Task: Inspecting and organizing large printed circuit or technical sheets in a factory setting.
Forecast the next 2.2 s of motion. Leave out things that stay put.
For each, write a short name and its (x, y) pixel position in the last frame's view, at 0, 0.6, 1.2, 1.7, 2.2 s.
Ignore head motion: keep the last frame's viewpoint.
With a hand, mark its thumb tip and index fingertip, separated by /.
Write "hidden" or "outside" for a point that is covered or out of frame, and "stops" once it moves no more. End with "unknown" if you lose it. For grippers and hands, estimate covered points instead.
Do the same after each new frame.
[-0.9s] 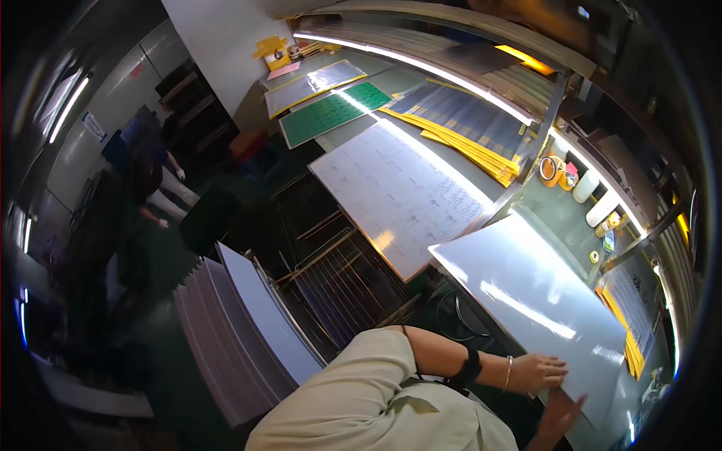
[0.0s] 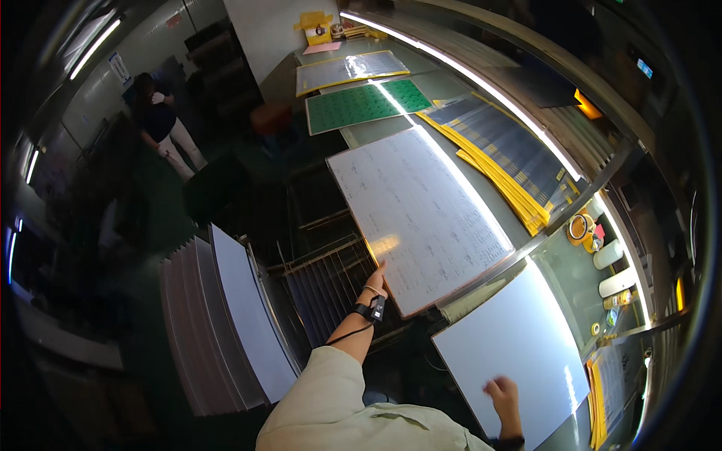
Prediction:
transparent printed film: (420, 216) (420, 216) (423, 220) (498, 160) (484, 158)
left hand: (380, 257)/(394, 263) (398, 270)/(410, 272) (392, 267)/(409, 270) (391, 246)/(384, 258) (391, 230)/(374, 232)
right hand: (490, 383)/(489, 388) (413, 326)/(423, 308) (417, 321)/(418, 313) (530, 160)/(523, 159) (647, 302)/(647, 298)

